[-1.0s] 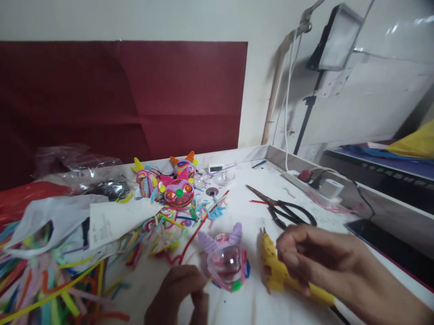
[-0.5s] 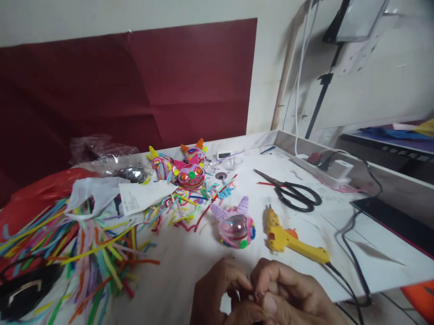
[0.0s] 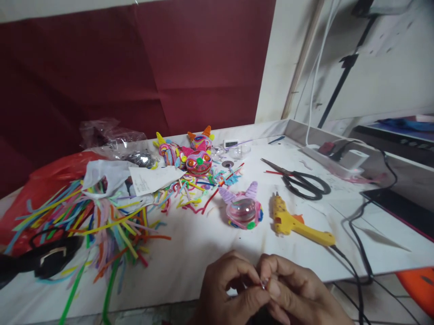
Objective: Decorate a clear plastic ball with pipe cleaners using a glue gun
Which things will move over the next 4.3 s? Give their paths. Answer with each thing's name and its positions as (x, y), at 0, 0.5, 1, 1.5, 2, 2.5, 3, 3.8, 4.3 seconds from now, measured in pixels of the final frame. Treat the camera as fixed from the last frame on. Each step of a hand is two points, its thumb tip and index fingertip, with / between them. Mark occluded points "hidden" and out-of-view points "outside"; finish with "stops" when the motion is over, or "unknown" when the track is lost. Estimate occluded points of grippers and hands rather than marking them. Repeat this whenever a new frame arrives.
tiny silvery craft gem: (263, 284) (258, 268) (253, 256) (250, 248) (243, 239) stops
tiny red craft gem: hidden hidden (257, 256) (249, 257) (245, 247) (256, 258) (264, 265) (250, 269) (249, 255)
left hand: (270, 294)/(263, 294) (252, 270)/(257, 279) (250, 257)/(256, 264) (248, 259)/(249, 260) (238, 249)/(244, 253) (250, 256)/(253, 262) (255, 266)/(262, 268) (246, 265)/(251, 280) (248, 254)/(251, 274)
right hand: (265, 277)/(262, 292) (260, 260)/(254, 268) (261, 248)/(255, 254) (251, 248)/(246, 250) (249, 244)/(242, 246) (257, 253)/(259, 270) (264, 261)/(269, 275) (265, 276)/(250, 273) (266, 280)/(248, 258)

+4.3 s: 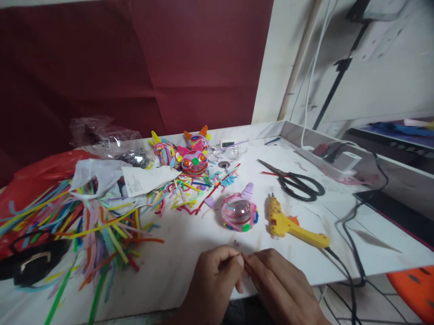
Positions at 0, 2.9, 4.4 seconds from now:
left hand: (243, 257)/(245, 278) (219, 201)/(226, 199) (220, 203)/(229, 198)

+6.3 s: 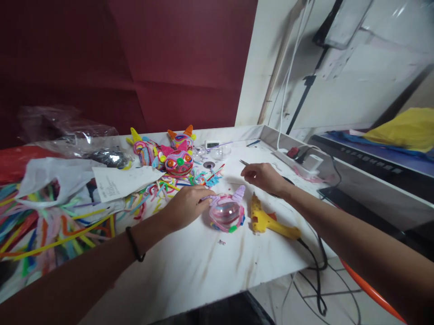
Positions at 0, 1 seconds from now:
right hand: (248, 178)/(242, 178) (271, 223)/(261, 212)

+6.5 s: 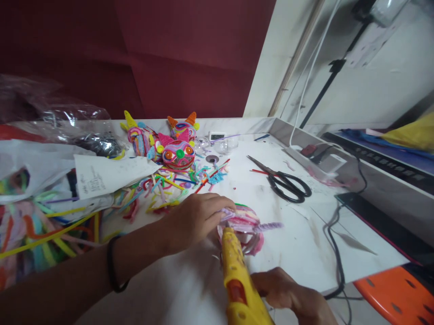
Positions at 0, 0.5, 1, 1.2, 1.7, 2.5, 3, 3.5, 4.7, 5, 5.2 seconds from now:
yellow hot glue gun: hidden hidden (317, 243) (293, 225) (282, 228) (285, 231) (281, 230) (281, 222) (274, 226) stops
left hand: (226, 210)/(238, 213) (222, 211)/(234, 211) (221, 209)/(227, 216) (221, 210)/(228, 216) (221, 213)/(228, 220) (225, 214)/(225, 223) (226, 215)/(228, 221) (222, 213)/(227, 220) (223, 224)/(231, 218) (223, 226)/(230, 216) (223, 227)/(228, 212)

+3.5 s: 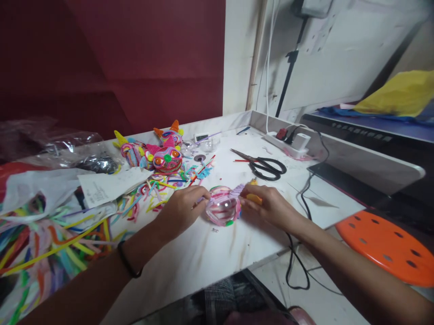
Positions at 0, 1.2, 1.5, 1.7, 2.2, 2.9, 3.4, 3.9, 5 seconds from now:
yellow hot glue gun: (254, 197) (251, 202) (251, 201) (252, 202) (261, 205) stops
tiny silvery craft gem: (215, 229) (215, 229) (215, 229) (215, 229) (215, 229) (215, 229) (215, 229) (215, 230) (230, 261)
left hand: (204, 198)/(209, 203) (206, 207)/(213, 201) (207, 208)/(211, 199) (207, 209)/(209, 196) (200, 212)/(202, 192) (197, 233)/(182, 217) (204, 242)/(207, 235) (212, 235)/(216, 234) (225, 267)/(227, 263)
right hand: (242, 199)/(238, 201) (242, 199)/(236, 197) (243, 198)/(236, 195) (243, 198)/(237, 194) (251, 194)/(244, 190) (271, 204)/(264, 198) (278, 234)/(270, 229) (274, 250)/(265, 246) (232, 259)/(226, 270)

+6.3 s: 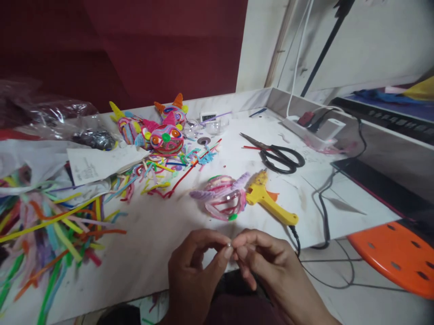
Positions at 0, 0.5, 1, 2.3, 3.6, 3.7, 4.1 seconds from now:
tiny silvery craft gem: (229, 245) (231, 250) (230, 244) (230, 237) (231, 177) (227, 158) hidden
left hand: (225, 246)/(224, 243) (226, 249)/(222, 246) (224, 243)/(220, 233) (227, 238)/(231, 247) (228, 174)/(225, 183) (228, 164)/(224, 172) (212, 111)/(208, 131)
right hand: (236, 244)/(229, 249) (238, 255)/(224, 248) (240, 251)/(228, 244) (233, 239)/(225, 234) (237, 169)/(232, 176) (235, 156)/(230, 164) (228, 98)/(230, 121)

